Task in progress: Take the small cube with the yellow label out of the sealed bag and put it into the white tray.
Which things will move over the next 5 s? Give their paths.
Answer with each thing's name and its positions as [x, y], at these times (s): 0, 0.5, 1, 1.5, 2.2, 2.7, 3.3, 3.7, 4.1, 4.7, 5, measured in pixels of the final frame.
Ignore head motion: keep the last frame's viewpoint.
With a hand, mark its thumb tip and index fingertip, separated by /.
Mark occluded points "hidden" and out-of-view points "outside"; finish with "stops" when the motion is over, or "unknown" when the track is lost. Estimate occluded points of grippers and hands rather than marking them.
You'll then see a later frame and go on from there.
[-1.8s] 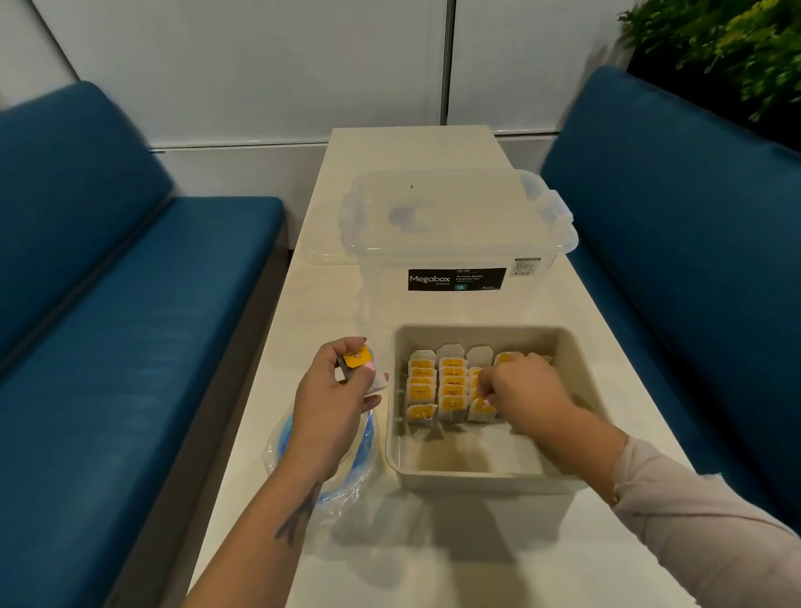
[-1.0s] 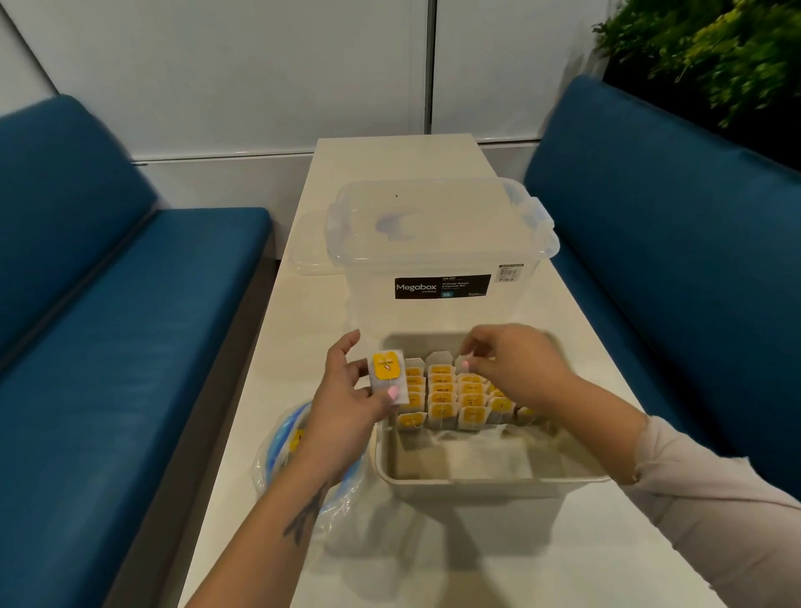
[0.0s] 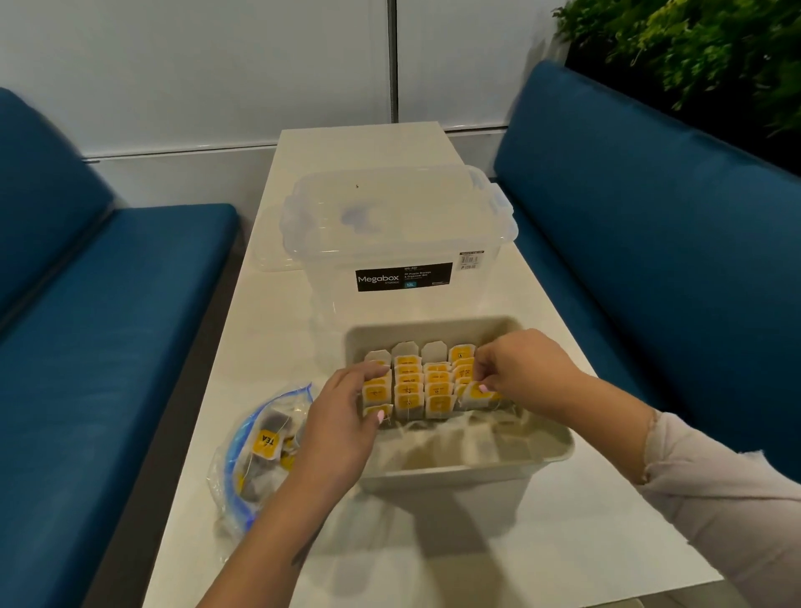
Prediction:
clear zip bag with blue seal: [263, 461] [263, 461] [263, 461] [263, 461] [232, 495] [236, 492] [256, 479] stops
tea bag with yellow label: hidden hidden hidden hidden hidden hidden [263, 418] [246, 389] [269, 369] [320, 356] [429, 342]
left hand: [379, 409]/[389, 362] [380, 408]/[388, 364] [381, 406]/[387, 363] [296, 381]/[317, 349] [223, 425]/[237, 406] [222, 420]/[234, 401] [239, 403]/[234, 381] [245, 369]/[285, 373] [258, 375]/[263, 352] [315, 360]/[313, 348] [378, 377]/[375, 350]
right hand: [479, 375]/[473, 372] [469, 383]/[464, 383] [466, 388]/[464, 386] [424, 365]/[426, 357] [272, 433]/[275, 433] [265, 432]/[270, 433] [274, 397]/[270, 396] [273, 354]/[249, 360] [278, 345]/[274, 336] [337, 347]/[338, 339] [438, 334]/[434, 327]

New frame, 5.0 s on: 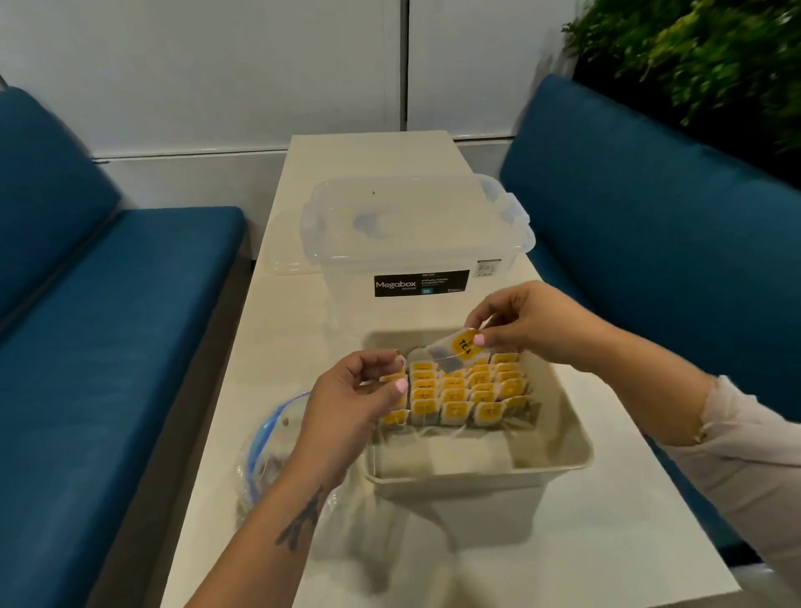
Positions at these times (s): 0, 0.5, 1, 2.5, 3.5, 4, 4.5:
clear zip bag with blue seal: [273, 458] [273, 458] [273, 458] [275, 478] [248, 503] [267, 494] [271, 513]
tea bag with yellow label: [456, 349] [530, 411] [519, 414] stops
tea bag with yellow label: hidden hidden hidden hidden hidden [280, 427] [244, 384]
left hand: [402, 382]/[400, 355] [409, 400]/[416, 375] [411, 405]/[419, 382] [238, 442]/[253, 406] [229, 441]/[248, 407] [247, 435]/[253, 407] [197, 390]/[234, 364]
right hand: [462, 341]/[459, 334] [536, 384]/[522, 387] [510, 397]/[512, 395] [310, 435]/[283, 424] [276, 449]/[275, 451] [290, 436]/[283, 424] [243, 397]/[246, 374]

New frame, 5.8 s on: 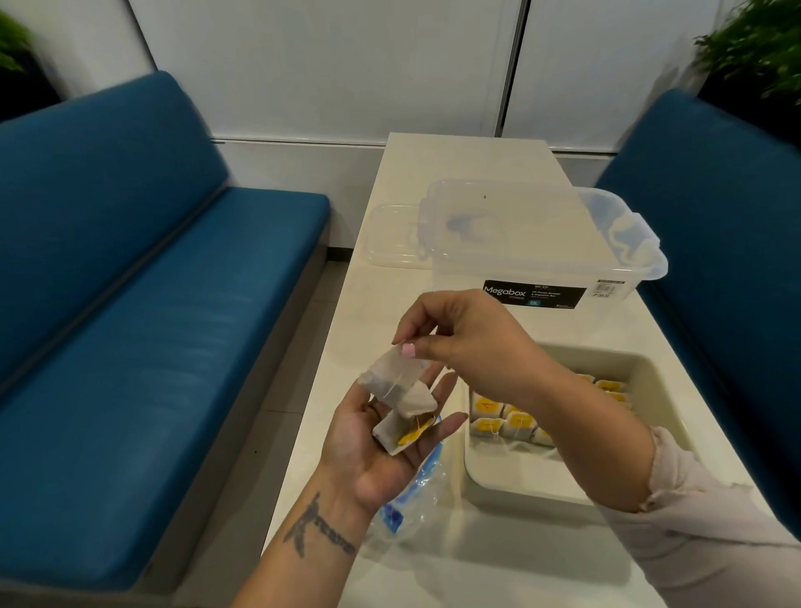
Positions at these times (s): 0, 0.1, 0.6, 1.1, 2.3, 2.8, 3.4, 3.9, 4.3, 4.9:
tea bag with yellow label: [392, 374] [398, 359] [441, 357] [449, 353] [459, 358] [465, 362] [490, 339] [487, 433] stops
tea bag with yellow label: [414, 400] [406, 402] [407, 401] [419, 401] [419, 375] [419, 382] [399, 382] [396, 382] [397, 383] [414, 387]
tea bag with yellow label: [403, 431] [407, 436] [410, 434] [420, 434] [420, 404] [420, 410] [392, 408] [389, 409] [390, 410] [405, 416]
left hand: [382, 363]/[430, 357] [386, 363]/[431, 358] [391, 363]/[434, 349] [417, 365]/[443, 350] [442, 344]/[435, 332] [443, 347]/[434, 341] [403, 345]/[409, 344] [398, 346]/[406, 343] [398, 347]/[406, 343] [399, 351]/[430, 350]
right hand: [399, 347]/[397, 346] [402, 337]/[401, 333] [442, 344]/[425, 324] [449, 335]/[448, 332] [459, 357]/[444, 346] [455, 344]/[441, 341] [496, 330]/[496, 325] [488, 424]/[491, 422] [486, 423]/[491, 423] [457, 371]/[456, 360]

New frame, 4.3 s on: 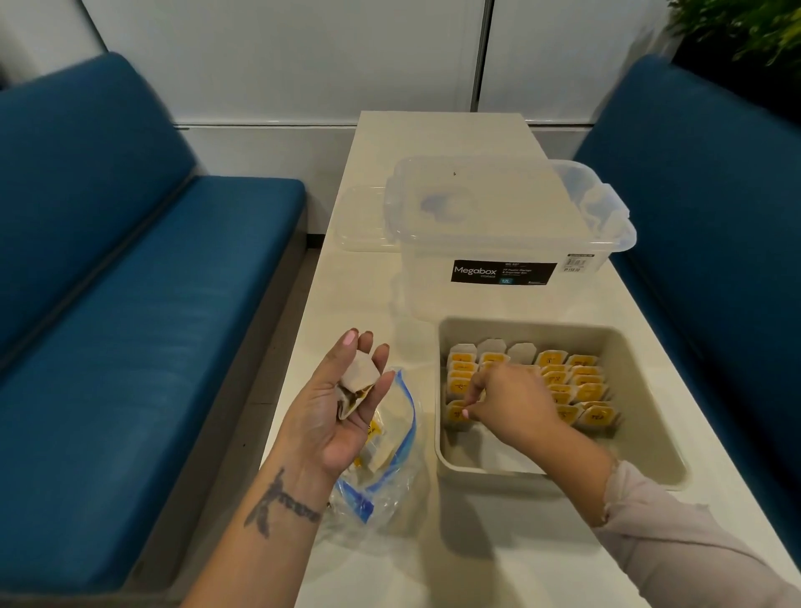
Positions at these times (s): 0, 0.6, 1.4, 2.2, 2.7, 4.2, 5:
tea bag with yellow label: [359, 372] [378, 374] [399, 354] [419, 355] [432, 357] [493, 417] [493, 417]
tea bag with yellow label: [353, 400] [371, 405] [390, 423] [378, 402] [391, 395] [395, 407] [470, 375]
left hand: [359, 334]/[368, 330] [361, 338]/[394, 336] [379, 348]/[423, 351] [403, 338]/[404, 332] [425, 337]/[420, 331] [397, 342]/[425, 351] [455, 371]/[464, 353]
right hand: [459, 405]/[465, 405] [419, 356]/[416, 345] [416, 345]/[408, 347] [430, 363]/[426, 365] [442, 367]/[442, 364] [493, 368]/[483, 353] [493, 356]/[487, 363]

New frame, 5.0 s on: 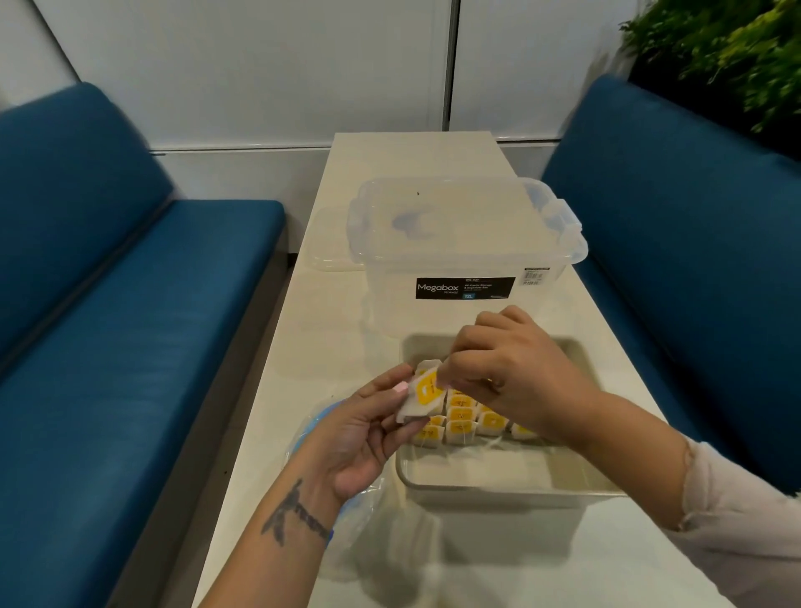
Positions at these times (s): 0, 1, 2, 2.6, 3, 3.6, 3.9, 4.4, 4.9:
clear zip bag with blue seal: [340, 483] [340, 483] [340, 483] [340, 483] [333, 479] [278, 474] [268, 478] [262, 475] [287, 478]
tea bag with yellow label: [423, 392] [456, 378] [492, 432] stops
left hand: [410, 389]/[419, 371] [443, 387]/[441, 379] [429, 422]/[433, 392] [416, 416]/[420, 386] [313, 434]/[332, 435] [260, 455]/[304, 426] [260, 456]/[308, 428] [259, 460]/[312, 421] [270, 453]/[311, 413]
right hand: [441, 373]/[439, 380] [471, 372]/[472, 368] [498, 409]/[487, 409] [497, 420]/[488, 400] [448, 402]/[450, 382] [329, 489]/[313, 484] [305, 484]/[294, 464] [300, 474]/[292, 451] [307, 431]/[304, 425]

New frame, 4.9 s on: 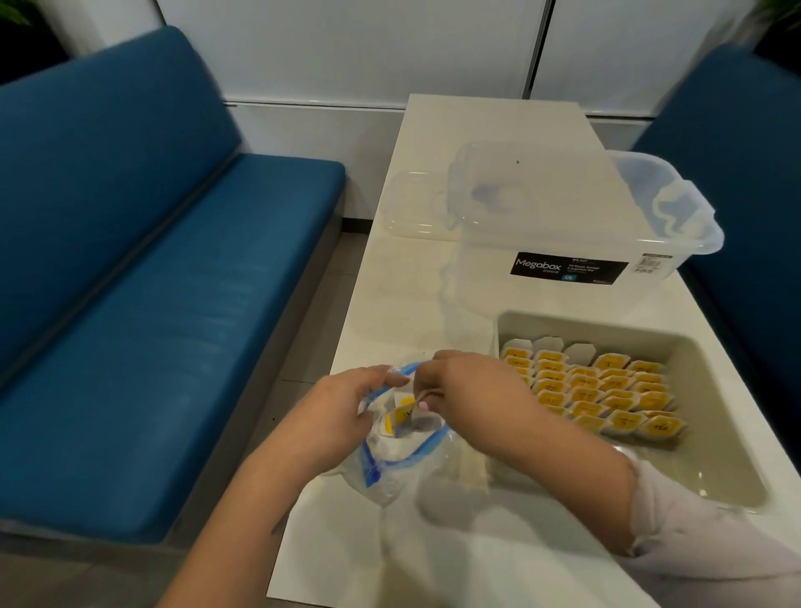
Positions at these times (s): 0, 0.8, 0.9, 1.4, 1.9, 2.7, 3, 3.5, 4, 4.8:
clear zip bag with blue seal: [396, 436] [439, 441] stops
tea bag with yellow label: [403, 409] [499, 359] [514, 356] [643, 383] [646, 433] [628, 432] [630, 433] [628, 433] [627, 433] hidden
tea bag with yellow label: [389, 422] [467, 350] [482, 348] [559, 371] [565, 388] [573, 391] [585, 389] [583, 392] [587, 396] [684, 413]
left hand: [368, 409]/[410, 376] [496, 368]/[484, 352] [506, 364]/[501, 350] [574, 400]/[575, 371] [576, 410]/[572, 375] [585, 415]/[579, 375] [594, 413]/[592, 376] [593, 417]/[583, 373] [598, 420]/[587, 378] [668, 447]/[660, 384]
right hand: [411, 393]/[405, 387] [490, 341]/[501, 340] [515, 347]/[532, 340] [648, 370]/[650, 365] [645, 414]/[642, 413] [635, 422]/[637, 408] [638, 426]/[642, 408] [624, 414]/[625, 408] [624, 423]/[622, 401] [690, 397]/[687, 391]

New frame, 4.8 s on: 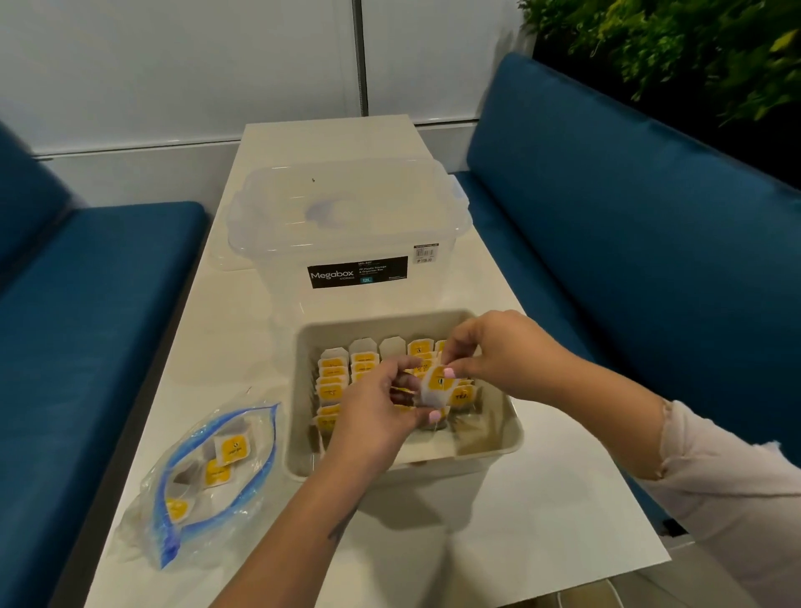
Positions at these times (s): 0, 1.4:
tea bag with yellow label: [437, 384] [463, 406]
left hand: [439, 417]/[424, 362] [394, 408]/[391, 362]
right hand: [438, 368]/[438, 363] [457, 388]/[458, 378]

